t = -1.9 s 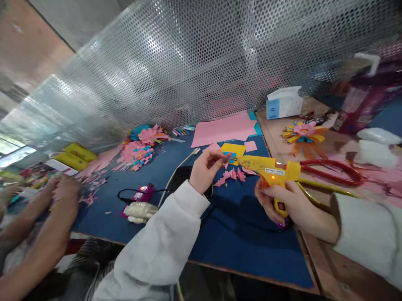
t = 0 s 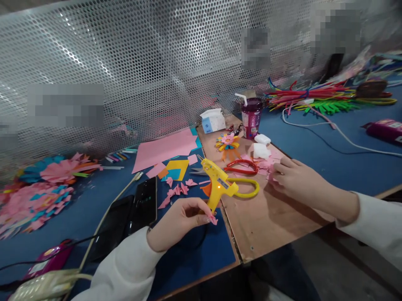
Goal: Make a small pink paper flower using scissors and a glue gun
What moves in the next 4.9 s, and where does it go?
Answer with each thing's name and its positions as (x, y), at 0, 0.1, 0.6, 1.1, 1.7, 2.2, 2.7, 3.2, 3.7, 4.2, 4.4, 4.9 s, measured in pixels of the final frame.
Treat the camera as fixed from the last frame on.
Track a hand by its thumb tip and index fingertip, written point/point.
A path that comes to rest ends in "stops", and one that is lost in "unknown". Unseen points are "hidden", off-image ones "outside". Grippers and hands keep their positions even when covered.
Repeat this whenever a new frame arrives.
yellow glue gun: (218, 181) (219, 185) (227, 195) (229, 196) (234, 202) (233, 203) (233, 202) (234, 202) (235, 203) (235, 204) (235, 204) (235, 209)
small pink paper flower: (213, 219) (214, 225) (220, 239) (222, 242) (227, 247) (228, 248) (228, 248) (226, 246) (226, 247) (227, 248) (227, 248) (227, 256)
pink paper scrap: hidden hidden hidden (279, 167) (230, 172) (229, 175) (230, 177) (238, 164) (231, 177) (226, 177) (224, 177) (223, 157)
left hand: (215, 219)/(212, 221) (217, 223)/(213, 226) (221, 234)/(219, 237) (222, 235)/(221, 239) (224, 241)/(225, 244) (223, 241)/(225, 243) (223, 240)/(225, 242) (218, 239)/(224, 244) (218, 240)/(224, 246) (220, 242)/(224, 247) (221, 242)/(224, 246) (221, 250)/(225, 252)
right hand: (272, 180)/(275, 182) (272, 179)/(276, 183) (275, 179)/(278, 182) (281, 165)/(287, 173) (234, 169)/(239, 179) (232, 173)/(234, 182) (232, 175)/(238, 184) (257, 165)/(240, 167) (259, 189)/(243, 187) unknown

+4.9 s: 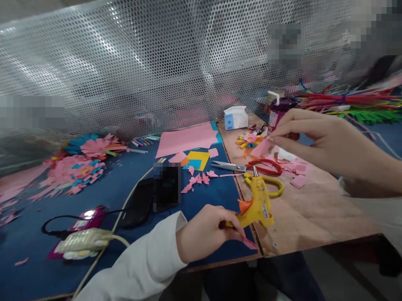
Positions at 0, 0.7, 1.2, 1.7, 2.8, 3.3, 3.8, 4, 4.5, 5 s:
small pink paper flower: (249, 244) (247, 241) (243, 249) stops
pink paper scrap: (261, 147) (257, 148) (258, 168) (258, 174) (252, 170) (256, 177) (258, 180) (260, 180) (261, 178) hidden
left hand: (243, 237)/(247, 240) (241, 234)/(243, 237) (236, 238)/(239, 244) (235, 241)/(237, 247) stops
right hand: (274, 141)/(268, 146) (269, 143)/(264, 148) (257, 158)/(257, 164) (256, 164)/(255, 171) (254, 162)/(253, 169) (258, 172)/(263, 182) (255, 173)/(262, 183) (257, 171)/(258, 181) (257, 169)/(260, 179) unknown

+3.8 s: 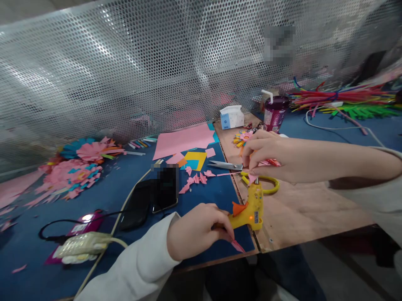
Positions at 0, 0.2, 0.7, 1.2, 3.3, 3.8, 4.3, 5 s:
yellow glue gun: (254, 207) (254, 207) (254, 207) (253, 207) (253, 206) (248, 192) (214, 156) (223, 164)
small pink paper flower: (237, 246) (237, 246) (237, 246) (237, 245) (236, 245) (235, 232) (212, 187) (185, 174)
pink paper scrap: (252, 178) (253, 178) (254, 176) hidden (300, 162) (295, 167) stops
left hand: (230, 238)/(235, 244) (230, 238)/(235, 244) (230, 238)/(234, 243) (230, 239)/(234, 244) (232, 238)/(234, 241) (233, 226)/(231, 229) (215, 190)/(213, 189) (183, 172)/(181, 175)

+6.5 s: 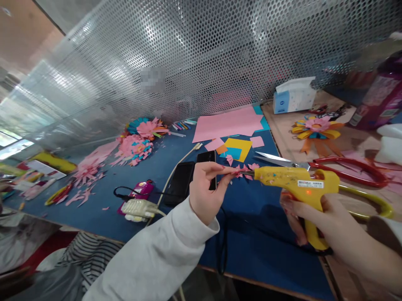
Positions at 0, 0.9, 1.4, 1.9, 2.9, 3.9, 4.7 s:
yellow glue gun: (301, 186) (308, 191) (312, 198) (315, 193) (323, 156) (237, 136) (233, 145)
small pink paper flower: (236, 172) (239, 171) (237, 171) (237, 170) (325, 231) (243, 173) (238, 174)
left hand: (232, 175)/(219, 170) (233, 176)/(220, 170) (233, 179)/(221, 173) (230, 176)/(219, 171) (346, 247)/(315, 227) (244, 178)/(238, 175) (239, 179)/(233, 177)
right hand: (278, 198)/(289, 222) (279, 201)/(297, 225) (283, 202)/(279, 190) (283, 201)/(283, 194) (328, 154)/(287, 154) (248, 170)/(254, 171) (255, 166)/(250, 167)

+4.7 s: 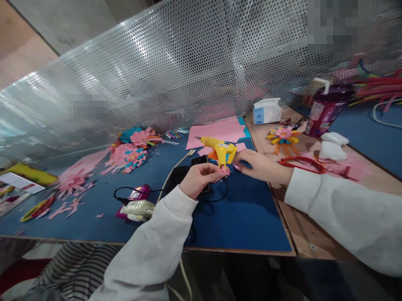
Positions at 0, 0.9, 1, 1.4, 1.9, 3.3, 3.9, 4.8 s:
yellow glue gun: (220, 149) (222, 149) (222, 150) (223, 149) (225, 150) (228, 151) (234, 148) (269, 179)
small pink paper flower: (225, 171) (229, 173) (230, 173) (232, 172) (233, 171) (232, 173) (236, 176) (254, 209)
folded pink paper petal: (237, 167) (235, 172) (237, 171) (238, 170) (238, 169) (238, 170) (242, 176) (260, 211)
left hand: (225, 174)/(221, 174) (231, 177)/(228, 174) (231, 177)/(228, 174) (232, 176)/(229, 174) (232, 176)/(230, 174) (236, 185)/(231, 173) (237, 181)/(232, 177) (246, 204)/(250, 204)
right hand: (238, 166)/(235, 167) (240, 172)/(230, 171) (239, 173)/(231, 169) (237, 173)/(235, 165) (238, 173)/(238, 166) (242, 173)/(239, 173) (243, 185)/(239, 176) (345, 183)/(356, 185)

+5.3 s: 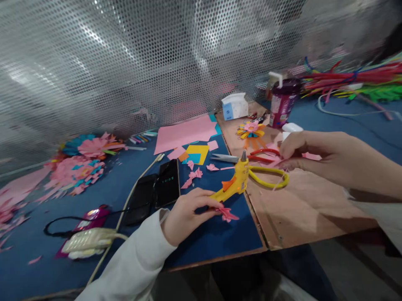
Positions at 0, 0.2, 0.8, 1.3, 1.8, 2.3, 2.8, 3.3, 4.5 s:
yellow glue gun: (239, 179) (242, 177) (237, 176) (234, 176) (233, 176) (234, 176) (233, 177) (234, 176) (220, 155)
small pink paper flower: (226, 214) (228, 214) (224, 210) (221, 208) (219, 207) (219, 207) (219, 207) (219, 207) (212, 195)
pink paper scrap: (275, 164) (254, 211) (258, 160) (244, 146) (239, 142) (239, 145) (239, 142) (243, 145) hidden
folded pink paper petal: (232, 217) (234, 215) (230, 211) (226, 210) (224, 209) (224, 210) (224, 210) (224, 210) (219, 196)
left hand: (220, 211)/(224, 208) (220, 213)/(225, 209) (217, 210)/(220, 206) (215, 206)/(215, 202) (215, 205)/(213, 202) (215, 204)/(213, 202) (215, 205)/(214, 202) (215, 204)/(214, 202) (207, 198)/(202, 188)
right hand: (286, 165)/(288, 165) (260, 205)/(263, 207) (264, 159)/(261, 160) (243, 139)/(241, 146) (237, 135)/(236, 143) (237, 135)/(236, 144) (238, 134)/(236, 143) (245, 133)/(241, 144) (260, 186)/(246, 186)

